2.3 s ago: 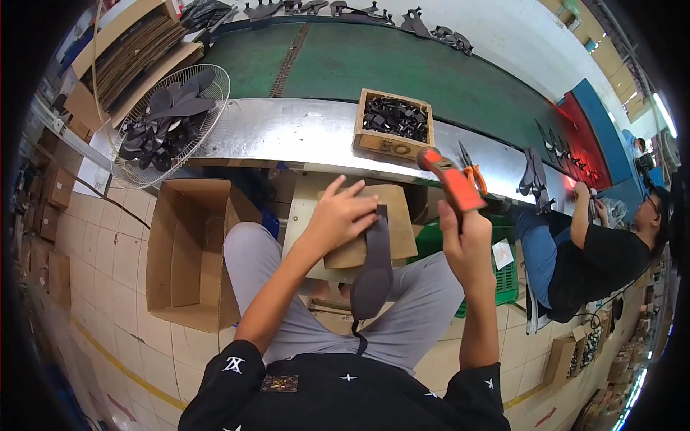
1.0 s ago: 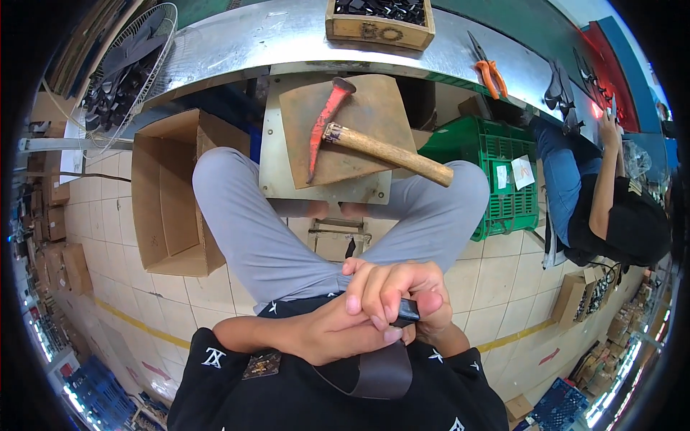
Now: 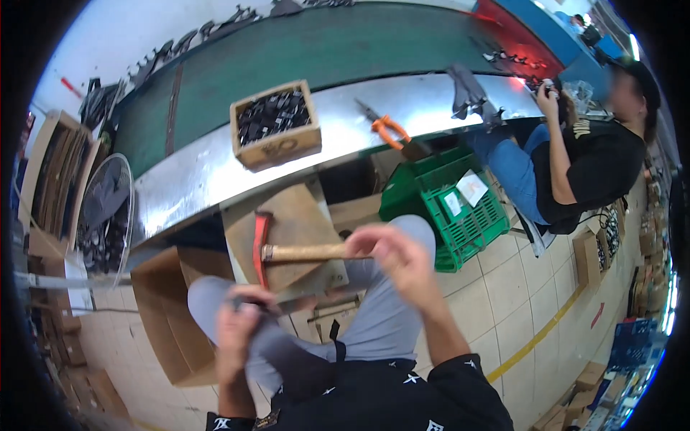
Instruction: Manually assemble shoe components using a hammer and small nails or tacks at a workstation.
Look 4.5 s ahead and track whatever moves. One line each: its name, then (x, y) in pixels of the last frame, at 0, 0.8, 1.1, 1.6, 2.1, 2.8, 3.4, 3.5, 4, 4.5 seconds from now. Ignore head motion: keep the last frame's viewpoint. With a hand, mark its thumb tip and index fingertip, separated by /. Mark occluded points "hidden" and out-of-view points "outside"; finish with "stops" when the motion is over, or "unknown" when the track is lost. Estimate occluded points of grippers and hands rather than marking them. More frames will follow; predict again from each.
red-headed hammer with wooden handle: (289, 253) (289, 253) (289, 253) (353, 239) (449, 273) (413, 288) (298, 191) (291, 192) (284, 215) (300, 219)
dark gray high-heel shoe sole: hidden (367, 50) (174, 260) (275, 278) (280, 266) (280, 266) (291, 271) (296, 277) (303, 284) (300, 285)
small black heel tip with pin: hidden hidden hidden hidden hidden (335, 302) (272, 205) (271, 206) (273, 218) (275, 221)
left hand: (252, 308)/(265, 302) (212, 180)/(154, 132) (195, 246)/(161, 213) (245, 212)/(240, 196) (265, 107)/(261, 105) (327, 313)/(307, 289) (280, 219)/(272, 200) (281, 227)/(275, 213) (286, 234)/(279, 219) (281, 233)/(276, 220)
right hand: (375, 248)/(358, 235) (367, 27)/(357, 33) (250, 224)/(243, 158) (378, 264)/(389, 240) (422, 272)/(411, 279) (332, 321)/(321, 282) (282, 213)/(284, 197) (281, 213)/(281, 197) (286, 227)/(280, 213) (303, 238)/(301, 226)

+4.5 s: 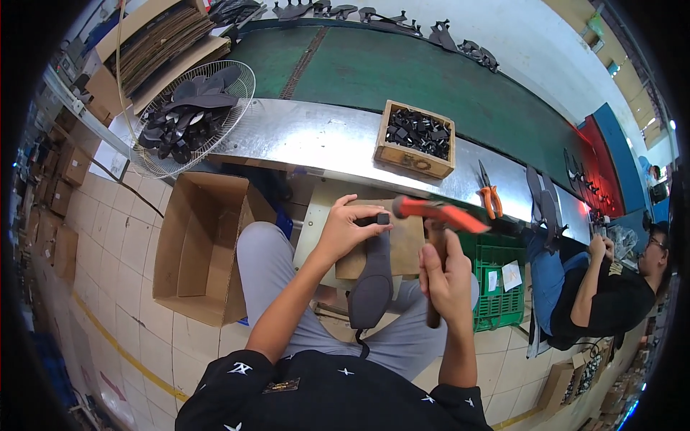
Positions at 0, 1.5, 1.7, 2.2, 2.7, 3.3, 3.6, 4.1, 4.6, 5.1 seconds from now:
red-headed hammer with wooden handle: (436, 231) (394, 251) stops
dark gray high-heel shoe sole: (373, 280) (375, 380) (377, 389) (384, 380) (432, 367) (257, 135) hidden hidden hidden hidden
dark gray high-heel shoe sole: hidden hidden hidden hidden (556, 219) (556, 219) (556, 220) (343, 62) hidden hidden
dark gray high-heel shoe sole: (534, 189) (534, 189) (534, 189) (534, 189) (534, 189) (534, 189) (534, 189) (534, 189) (535, 169) (324, 315)
small black heel tip with pin: (383, 218) (399, 334) (405, 341) (420, 339) hidden hidden hidden hidden hidden hidden
left hand: (383, 229)/(383, 217) (396, 355)/(404, 358) (399, 355)/(406, 371) (418, 348)/(422, 342) (454, 369)/(454, 368) (245, 110)/(248, 102) (138, 121)/(122, 116) (334, 82)/(342, 41) (318, 112)/(307, 44) (343, 278)/(362, 205)
right hand: (427, 246)/(424, 235) (383, 286)/(388, 252) (428, 345)/(389, 340) (420, 349)/(413, 319) (486, 341)/(495, 328) (555, 249)/(568, 258) (564, 249)/(561, 251) (533, 175)/(556, 148) (546, 155)/(537, 157) (409, 280)/(435, 230)

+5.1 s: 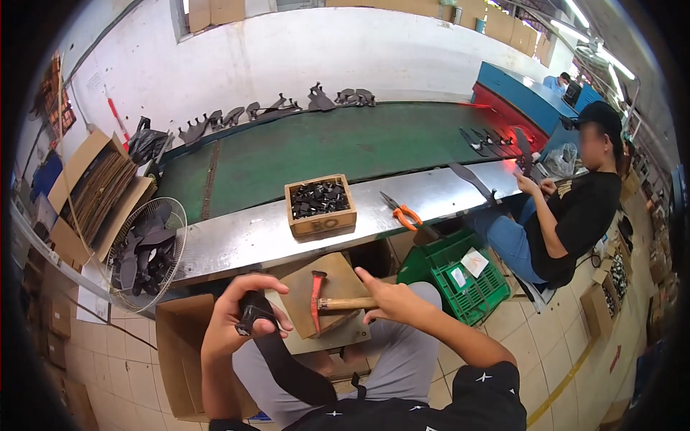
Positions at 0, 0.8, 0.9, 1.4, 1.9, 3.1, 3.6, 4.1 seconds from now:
red-headed hammer with wooden handle: (337, 304) (405, 342) (413, 331) (430, 270) (413, 279) (395, 265) (324, 252) (307, 275)
dark gray high-heel shoe sole: (280, 358) (311, 302) (311, 302) (311, 302) (311, 302) (311, 302) (320, 326) (338, 328)
small black heel tip with pin: hidden hidden hidden (342, 211) (356, 299) (344, 296) (312, 272) hidden
left hand: (276, 325)/(270, 274) (327, 197)/(329, 191) (329, 201)/(331, 197) (336, 212)/(337, 206) (355, 321)/(347, 313) (343, 311)/(332, 302) (317, 279)/(309, 269) (320, 284)/(308, 274)
right hand: (367, 316)/(365, 267) (393, 344)/(395, 344) (388, 339)/(387, 341) (393, 288)/(390, 269) (360, 311)/(354, 277) (351, 303)/(351, 296) (326, 273)/(327, 264) (329, 285)/(321, 273)

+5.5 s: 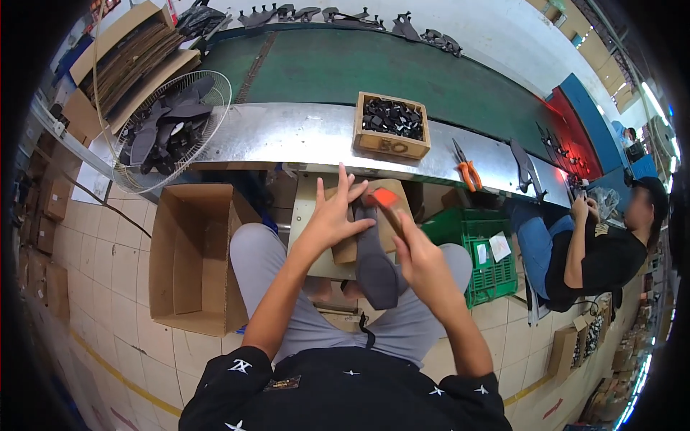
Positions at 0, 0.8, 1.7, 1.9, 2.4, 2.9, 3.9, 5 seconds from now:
red-headed hammer with wooden handle: (392, 215) (376, 228) (392, 227) (392, 227) (392, 227) (392, 227) (392, 227) (416, 202)
dark gray high-heel shoe sole: (373, 259) (379, 328) (424, 342) (425, 344) (434, 346) (429, 356) (217, 161) (371, 239)
small black heel tip with pin: hidden (377, 290) (427, 309) (430, 315) (428, 328) hidden hidden hidden
left hand: (374, 228)/(340, 167) (377, 302)/(386, 296) (423, 323)/(428, 336) (427, 329)/(432, 341) (433, 335)/(439, 336) (417, 336)/(426, 327) (151, 169)/(168, 165) (353, 205)/(343, 180)
right hand: (399, 242)/(401, 214) (392, 245)/(380, 220) (450, 302)/(414, 315) (456, 308)/(415, 318) (426, 333)/(414, 313) (421, 325)/(404, 323) (502, 202)/(502, 196) (428, 250)/(426, 233)

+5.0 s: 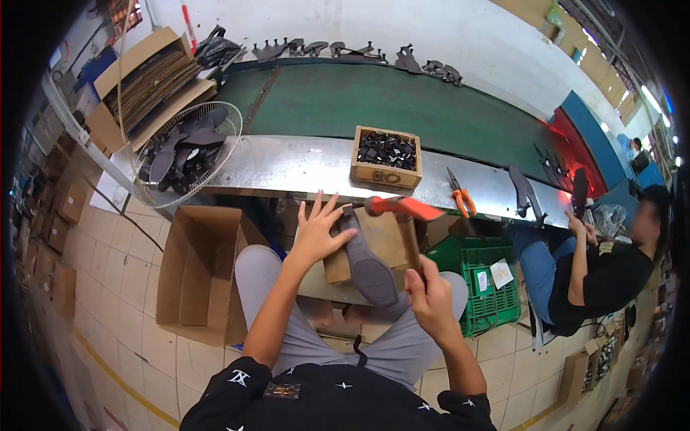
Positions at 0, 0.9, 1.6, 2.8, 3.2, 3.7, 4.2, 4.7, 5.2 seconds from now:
red-headed hammer with wooden handle: (406, 228) (372, 252) (354, 255) (354, 255) (382, 262) (488, 293) (455, 270) (442, 250) (414, 218)
dark gray high-heel shoe sole: (367, 264) (376, 358) (454, 336) hidden (492, 292) stops
dark gray high-heel shoe sole: (523, 191) (523, 191) (523, 191) (425, 228) (332, 293) (339, 254) (339, 254) (339, 254) (345, 265)
small black heel tip with pin: hidden hidden hidden hidden hidden hidden (376, 145) (401, 243) (385, 223)
left hand: (351, 231)/(343, 208) (380, 323)/(364, 322) (459, 297)/(465, 268) (437, 269)/(427, 207) (351, 253)/(350, 230) (370, 163)/(364, 154) (374, 146)/(372, 144) (388, 248)/(389, 238) (369, 220)/(365, 210)
right hand: (415, 273)/(414, 258) (395, 274)/(395, 252) (457, 355)/(460, 348) (458, 262)/(451, 234) (405, 289)/(415, 257) (475, 289)/(465, 290) (438, 265)/(431, 260) (400, 249)/(398, 236) (390, 229)/(389, 222)

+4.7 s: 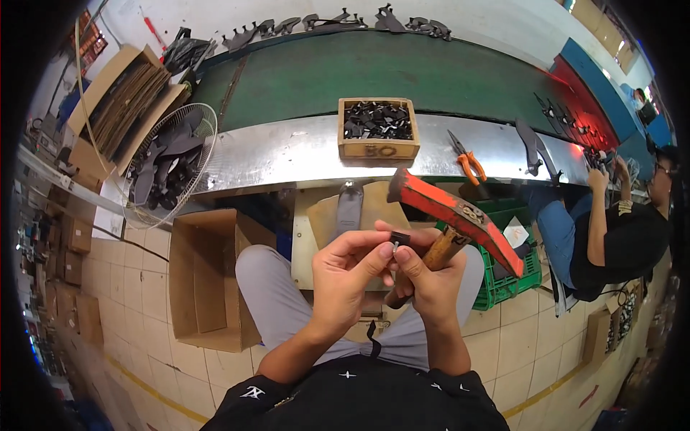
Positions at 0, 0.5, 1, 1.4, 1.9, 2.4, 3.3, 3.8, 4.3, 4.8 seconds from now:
red-headed hammer with wooden handle: (448, 241) (416, 200) (386, 204) (373, 210) (391, 229) (429, 213) (379, 238) stops
dark gray high-heel shoe sole: (348, 215) (347, 257) (371, 276) (371, 275) (371, 279) (368, 274) (363, 372) (381, 377) (396, 378) (350, 356)
small black heel tip with pin: (399, 238) (383, 210) (369, 214) (366, 215) (362, 217) (359, 219) (390, 328) (406, 342) (410, 347) hidden
left hand: (384, 247)/(385, 234) (367, 205)/(362, 193) (374, 226)/(369, 212) (370, 225)/(368, 213) (370, 225)/(372, 211) (369, 243)/(323, 185) (384, 348)/(394, 347) (402, 358)/(419, 367) (407, 363)/(419, 366) (349, 312)/(360, 320)
right hand: (398, 247)/(396, 230) (389, 216)/(388, 208) (379, 219)/(377, 207) (379, 216)/(378, 202) (396, 248)/(397, 224) (413, 239)/(412, 214) (388, 298)/(371, 275) (430, 335)/(386, 345) (423, 354)/(393, 347) (354, 305)/(343, 298)

